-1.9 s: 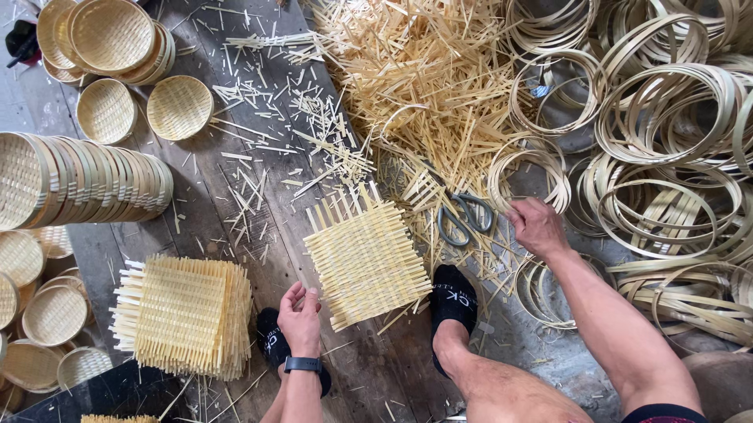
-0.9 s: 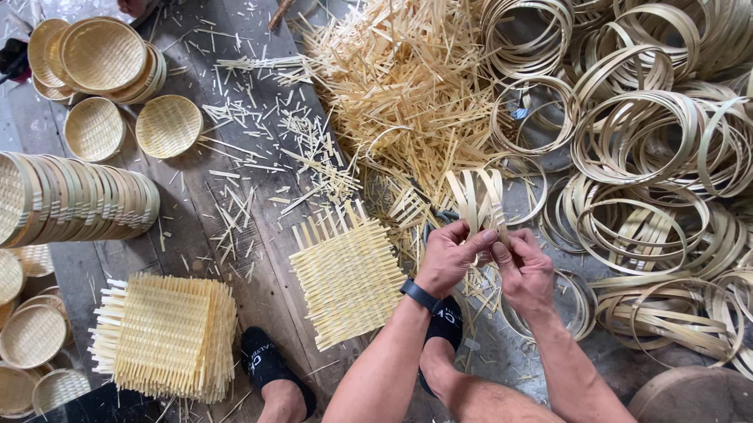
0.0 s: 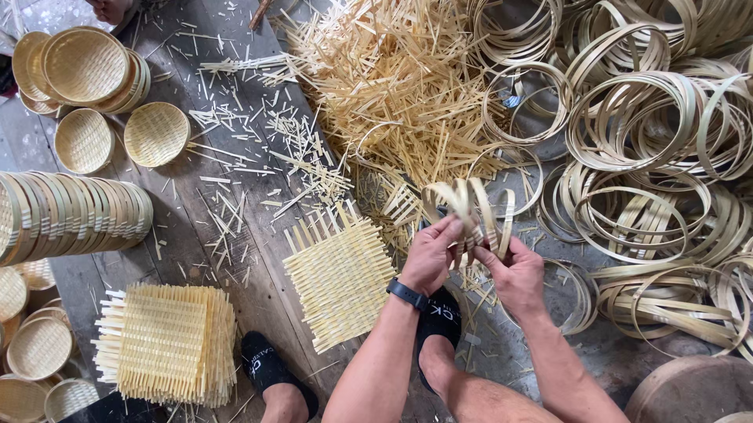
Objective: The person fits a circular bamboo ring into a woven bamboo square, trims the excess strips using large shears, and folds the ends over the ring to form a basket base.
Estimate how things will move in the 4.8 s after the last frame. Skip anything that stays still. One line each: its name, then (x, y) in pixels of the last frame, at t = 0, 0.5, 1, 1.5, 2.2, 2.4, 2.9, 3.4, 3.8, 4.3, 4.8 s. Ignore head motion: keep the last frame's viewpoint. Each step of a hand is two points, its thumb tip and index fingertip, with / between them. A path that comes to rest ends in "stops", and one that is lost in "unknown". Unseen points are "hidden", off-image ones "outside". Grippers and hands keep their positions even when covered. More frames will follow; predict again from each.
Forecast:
bunch of bamboo rings: (473, 219) (491, 223) (548, 199) (490, 215) stops
single bamboo ring: hidden (440, 227) (428, 235) (406, 252) (369, 413) (367, 397) (303, 332) (313, 334) (315, 290) (326, 284) (328, 284)
left hand: (460, 223)/(467, 211) (439, 216)/(438, 210) (396, 223)/(415, 225) (367, 253)/(375, 250) (278, 315)/(314, 346) (256, 316)/(304, 352) (220, 326)/(244, 323) (238, 311)/(246, 333) (263, 296)/(267, 297) (295, 298)/(287, 292) (295, 299)/(287, 296)
right hand: (476, 250)/(477, 236) (483, 257)/(480, 248) (493, 226)/(502, 223) (380, 317)/(392, 280) (309, 385)/(302, 371) (306, 363)/(295, 358) (345, 274)/(327, 290) (329, 283)/(340, 314) (346, 271)/(350, 263) (356, 270)/(361, 260) (357, 267)/(362, 259)

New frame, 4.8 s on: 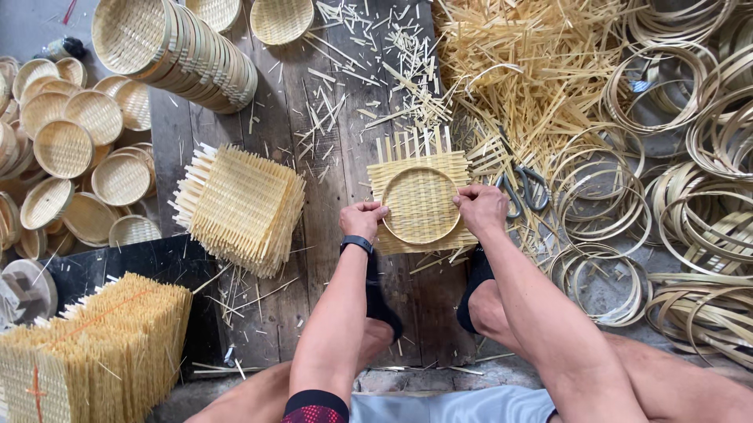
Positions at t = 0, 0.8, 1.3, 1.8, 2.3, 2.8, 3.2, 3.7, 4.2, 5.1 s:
single bamboo ring: (420, 206) (419, 210) (432, 208) (432, 196) (423, 211) (431, 174) hidden hidden hidden hidden
woven bamboo square: (421, 202) (421, 202) (435, 199) (435, 192) (423, 213) (434, 160) (412, 216) (419, 195) stops
round wooden mold with block handle: hidden hidden hidden hidden hidden (434, 200) (409, 213) (415, 190) (420, 197) (429, 202)
large shears: (520, 183) (520, 183) (520, 183) (520, 183) (520, 183) (520, 183) (507, 186) (504, 216) (497, 229) (479, 202)
left hand: (384, 209)/(377, 205) (383, 211)/(377, 206) (422, 169)/(422, 163) (423, 162)/(421, 160) (416, 170)/(414, 178) (422, 183)/(418, 165) (401, 250)/(400, 243) (436, 212)/(426, 177) (443, 211)/(412, 173) (433, 225)/(436, 179)
right hand: (455, 197)/(462, 192) (457, 203)/(462, 195) (422, 235)/(425, 252) (436, 199)/(442, 201) (432, 172)/(429, 176) (545, 157)/(558, 163) (505, 214)/(521, 197) (498, 241)/(503, 234) (491, 235)/(512, 218) (487, 207)/(507, 191)

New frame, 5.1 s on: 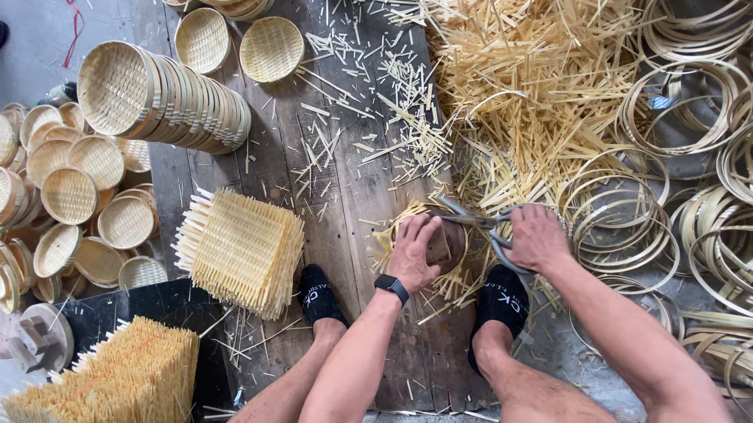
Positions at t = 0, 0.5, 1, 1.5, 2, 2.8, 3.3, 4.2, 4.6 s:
left hand: (436, 265)/(437, 218) (443, 256)/(418, 219) (429, 269)/(442, 229) (440, 269)/(442, 237) (435, 277)/(443, 243) (435, 264)/(423, 220) (427, 274)/(444, 234) (420, 280)/(448, 247) (422, 278)/(449, 246)
right hand: (499, 238)/(521, 220) (494, 242)/(513, 218) (508, 233)/(521, 228) (512, 228)/(519, 218) (523, 238)/(524, 232) (516, 231)/(513, 227) (515, 237)/(511, 229) (518, 249)/(518, 245) (514, 232)/(514, 231)

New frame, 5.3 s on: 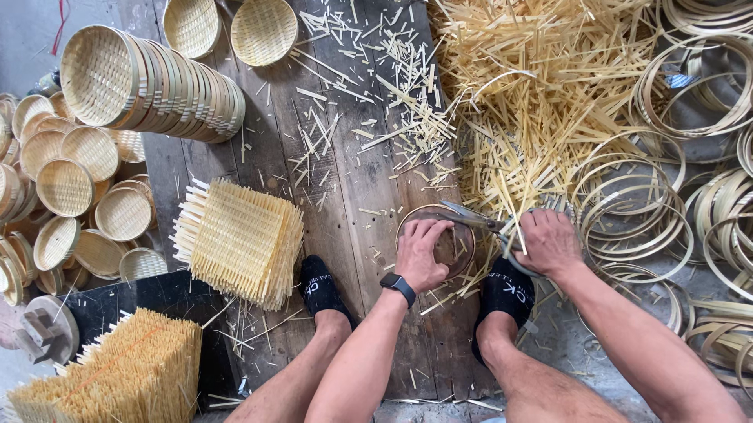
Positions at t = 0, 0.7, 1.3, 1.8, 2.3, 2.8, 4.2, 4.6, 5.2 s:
single bamboo ring: hidden (438, 241) (437, 243) (436, 243) (427, 235) (436, 223) hidden hidden hidden
round wooden mold with block handle: (437, 243) (438, 250) (437, 242) (437, 241) (428, 232) (450, 245) (449, 243) (422, 214) (422, 214)
large shears: (499, 229) (526, 213) stops
woven bamboo square: hidden hidden hidden hidden hidden hidden hidden (241, 233) (217, 216)
left hand: (437, 265)/(448, 226) (426, 215)/(423, 212) (392, 232)/(392, 229) (402, 242)/(401, 238) (411, 256)/(415, 251) (415, 236)/(414, 220) (420, 239)/(426, 242) (301, 234)/(262, 212) (233, 239)/(217, 216)
right hand: (517, 246)/(532, 228) (478, 238)/(481, 230) (472, 244)/(476, 239) (472, 245)/(469, 243) (460, 250)/(458, 255) (442, 262)/(464, 229) (469, 240)/(454, 230) (461, 230)/(459, 238) (468, 234)/(464, 236)

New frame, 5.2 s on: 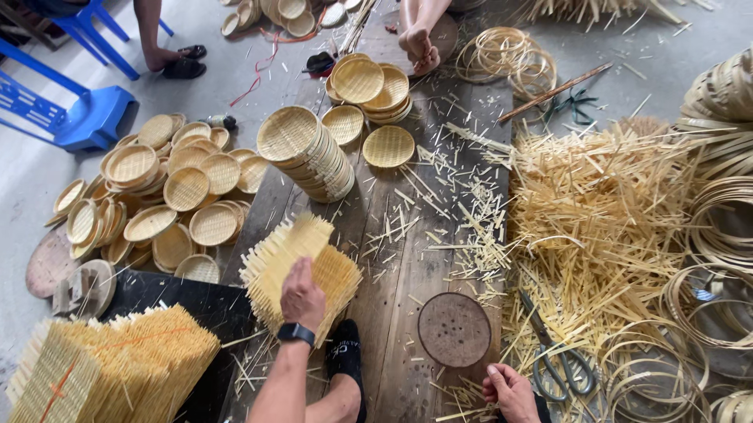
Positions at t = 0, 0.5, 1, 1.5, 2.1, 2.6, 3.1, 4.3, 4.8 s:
woven bamboo square: (294, 258) (454, 327) (459, 314) (454, 323) (454, 333) (450, 342) (454, 345) hidden (455, 325)
woven bamboo square: (294, 255) (455, 330) (457, 327) (295, 283) (303, 287) stops
left hand: (304, 276)/(304, 253) (446, 376)/(450, 347) (403, 314)/(406, 314) (315, 309)/(283, 296) (423, 329)/(414, 325) (411, 340)/(407, 337) (415, 342)/(400, 327) (450, 369)/(449, 365) (331, 376)/(352, 360)
right hand: (488, 364)/(482, 366) (490, 343)/(494, 341) (506, 341)/(505, 337) (493, 336)/(496, 334) (488, 343)/(495, 341) (485, 355)/(490, 351) (487, 356)/(494, 352) unknown

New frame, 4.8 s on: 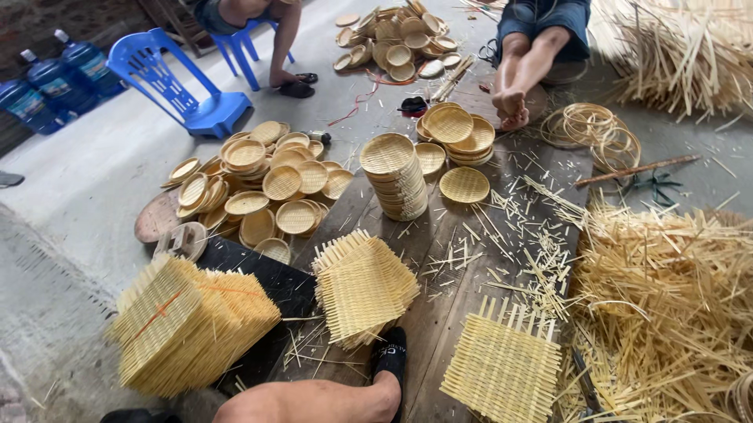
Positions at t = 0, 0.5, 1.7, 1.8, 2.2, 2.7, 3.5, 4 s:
single bamboo ring: hidden (663, 386) hidden hidden (556, 365) (551, 367) (520, 369) (524, 361)
left hand: (386, 374)/(405, 366) (604, 376)/(613, 375) (559, 324)/(556, 373) (546, 319)/(541, 369) (514, 307)/(526, 333) (506, 312)/(497, 331) (496, 308)/(490, 325) (473, 304)/(473, 324)

